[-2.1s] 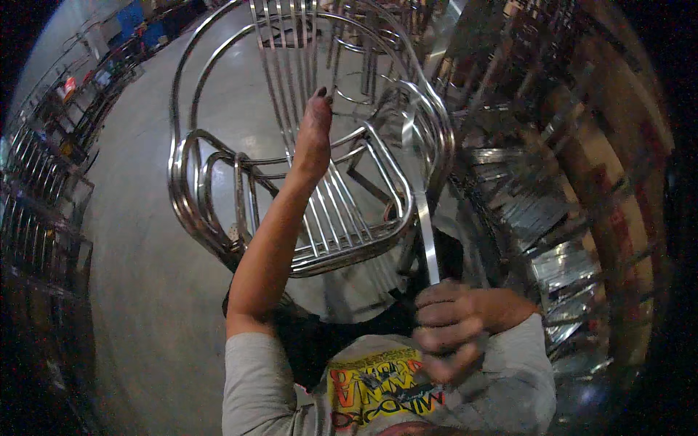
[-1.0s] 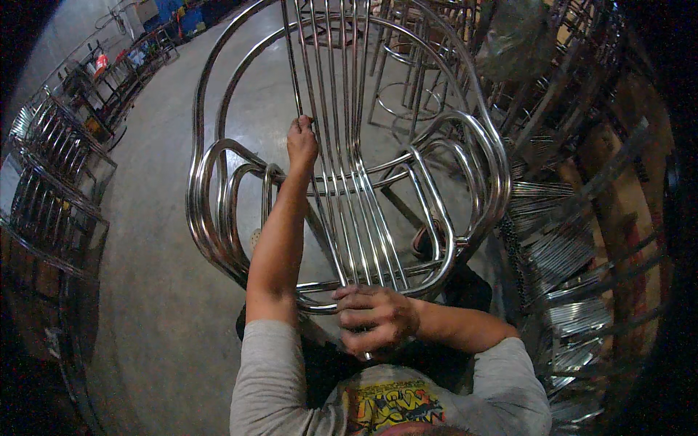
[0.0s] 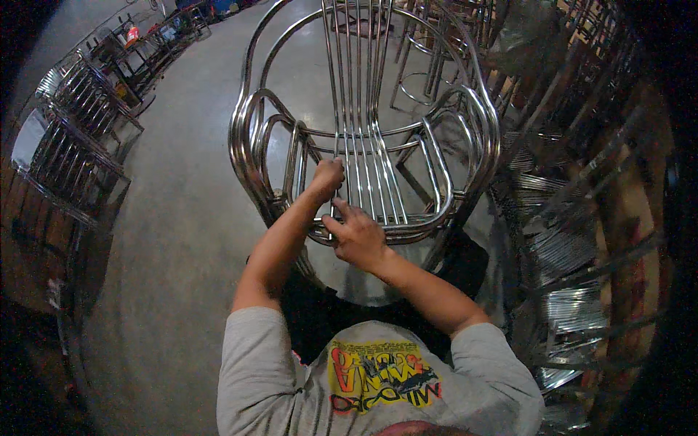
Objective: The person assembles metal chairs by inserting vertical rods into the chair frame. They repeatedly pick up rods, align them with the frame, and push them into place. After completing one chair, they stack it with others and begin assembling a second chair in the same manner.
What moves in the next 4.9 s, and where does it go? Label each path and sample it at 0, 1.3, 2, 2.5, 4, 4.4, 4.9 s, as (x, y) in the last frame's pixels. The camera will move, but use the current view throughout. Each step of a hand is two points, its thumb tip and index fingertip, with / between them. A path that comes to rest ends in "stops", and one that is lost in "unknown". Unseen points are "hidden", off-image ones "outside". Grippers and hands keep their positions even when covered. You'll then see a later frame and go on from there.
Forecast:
left hand: (342, 158)/(343, 170) (344, 151)/(341, 157) (353, 153)/(355, 165) (356, 161)/(360, 166) (337, 152)/(339, 164) (339, 154)/(338, 158) (346, 163)/(339, 164)
right hand: (338, 235)/(327, 219) (342, 239)/(343, 212) (328, 240)/(339, 207) (335, 245)/(343, 211) (353, 241)/(359, 218) stops

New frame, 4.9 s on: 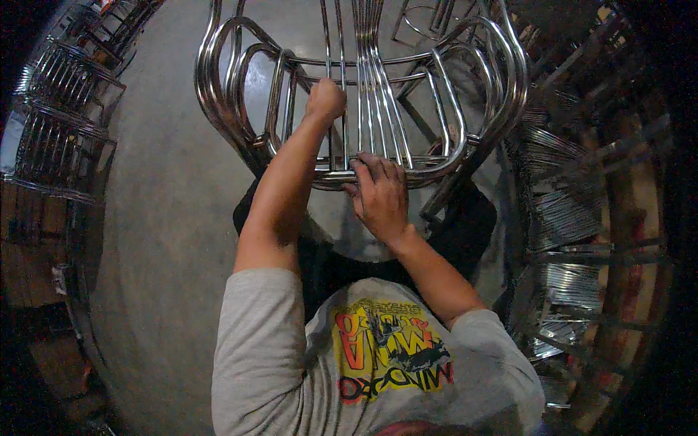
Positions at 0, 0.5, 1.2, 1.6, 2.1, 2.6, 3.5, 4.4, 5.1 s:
bent chrome rod: (328, 68) (325, 66) (327, 68) (344, 64) stops
bent chrome rod: hidden hidden (532, 285) (571, 293) hidden (539, 3) (410, 54) (401, 58) (408, 47)
left hand: (340, 95)/(332, 95) (314, 97)/(307, 99) (320, 96)/(311, 100) (322, 86)/(316, 83) (562, 128)/(580, 11) (418, 36)/outside (403, 93)/(391, 80) (398, 99)/(391, 81) (398, 102)/(389, 80)
right hand: (352, 187)/(357, 163) (345, 188)/(346, 162) (521, 312)/(526, 316) (531, 316)/(533, 320) (615, 293)/(628, 292) (642, 241)/(656, 223) (456, 154)/(457, 143) (465, 152)/(463, 144) (424, 135)/(437, 139)

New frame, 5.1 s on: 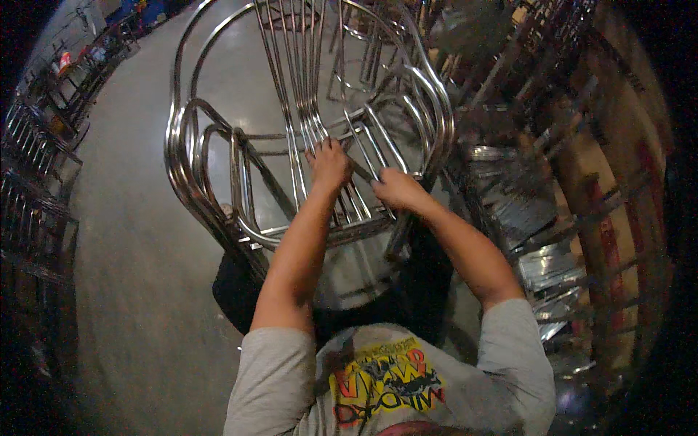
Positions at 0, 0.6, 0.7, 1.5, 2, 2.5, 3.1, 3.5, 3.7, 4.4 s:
bent chrome rod: (345, 109) (328, 120) (328, 119) (331, 124) stops
bent chrome rod: hidden hidden hidden (528, 288) (553, 259) (584, 126) (373, 82) (288, 146) (282, 144) (285, 134)
left hand: (343, 160)/(331, 142) (341, 157)/(331, 143) (340, 157)/(330, 143) (324, 153)/(316, 138) (325, 152)/(317, 137) (494, 145)/(523, 96) outside (272, 96)/(287, 113) (272, 111)/(284, 126) (279, 121)/(276, 134)
right hand: (371, 185)/(384, 186) (358, 179)/(368, 180) (359, 182)/(368, 179) (504, 298)/(509, 302) (521, 295)/(526, 297) (564, 241)/(579, 232) (500, 182)/(534, 148) (372, 213)/(354, 192) (348, 198)/(334, 182) (303, 192)/(303, 173)

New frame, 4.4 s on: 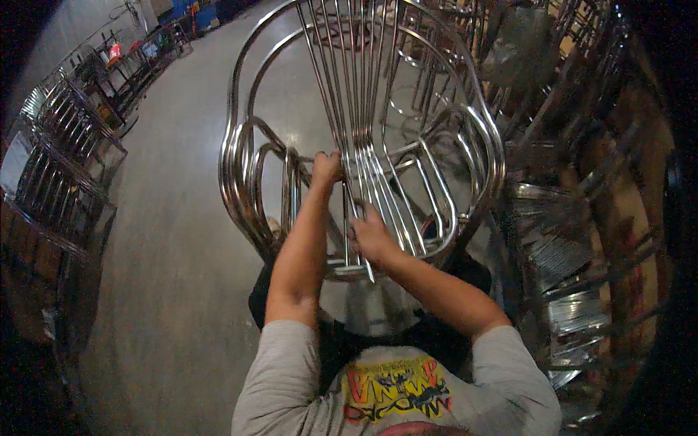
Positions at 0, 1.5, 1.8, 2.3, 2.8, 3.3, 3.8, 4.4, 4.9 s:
bent chrome rod: (341, 163) (322, 190) (334, 162) stops
bent chrome rod: hidden hidden hidden (549, 388) (586, 391) hidden (459, 89) (415, 147) (406, 142)
left hand: (333, 145)/(329, 158) (308, 190)/(305, 185) (300, 174)/(299, 172) (303, 172)/(299, 174) (305, 162)/(291, 157) (484, 135)/(462, 43) (464, 147)/(466, 174) (409, 179)/(411, 143) (414, 188)/(418, 161)
right hand: (352, 221)/(353, 201) (357, 256)/(359, 239) (526, 310)/(528, 306) (520, 403)/(525, 407) (566, 400)/(565, 412) (627, 329)/(643, 323) (543, 285)/(549, 259) (464, 238)/(458, 229) (453, 222)/(448, 220)

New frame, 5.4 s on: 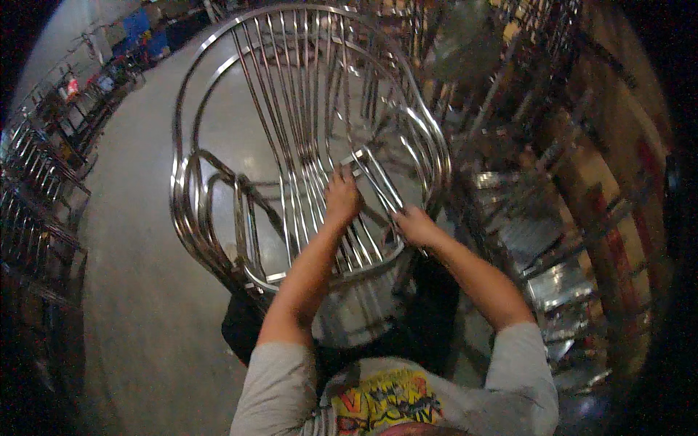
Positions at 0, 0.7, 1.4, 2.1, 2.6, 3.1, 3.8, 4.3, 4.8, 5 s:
bent chrome rod: (352, 150) (341, 163) stops
bent chrome rod: hidden hidden hidden (544, 361) (622, 336) (631, 191) (269, 35) (281, 172) (268, 182) (265, 181)
left hand: (355, 190)/(349, 166) (357, 191)/(356, 179) (328, 182)/(333, 171) (328, 181)/(333, 171) (336, 184)/(339, 173) (350, 95)/(266, 46) (272, 53)/(285, 71) (298, 188)/(305, 192) (285, 191)/(295, 194) (284, 191)/(293, 192)
right hand: (393, 213)/(396, 214) (367, 209)/(374, 206) (547, 344)/(549, 348) (526, 374)/(526, 379) (623, 351)/(620, 351) (612, 300)/(616, 280) (589, 204)/(603, 192) (345, 260)/(340, 250) (336, 249)/(333, 244) (334, 247)/(332, 242)

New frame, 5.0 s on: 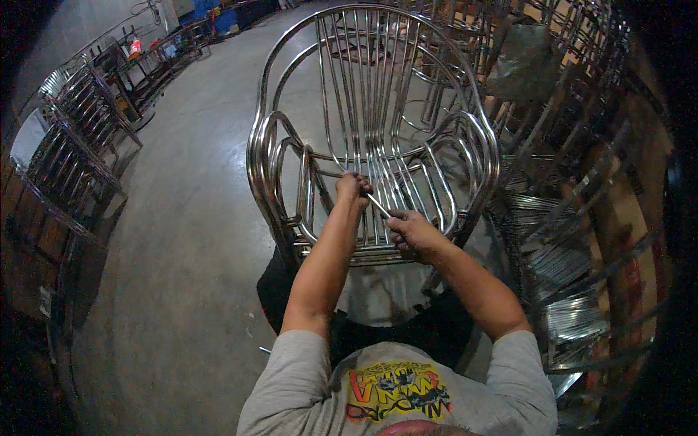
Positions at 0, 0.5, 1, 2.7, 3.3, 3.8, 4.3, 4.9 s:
left hand: (345, 169)/(354, 172) (347, 170)/(355, 173) (355, 169)/(365, 176) (334, 185)/(329, 185) (331, 192)/(323, 187) (310, 185)/(305, 180) (297, 166)/(291, 153) (296, 171)/(289, 159)
right hand: (386, 223)/(384, 219) (387, 221)/(385, 222) (375, 213)/(375, 211) (358, 262)/(361, 242) (359, 258)/(362, 238) (493, 328)/(500, 321) outside outside

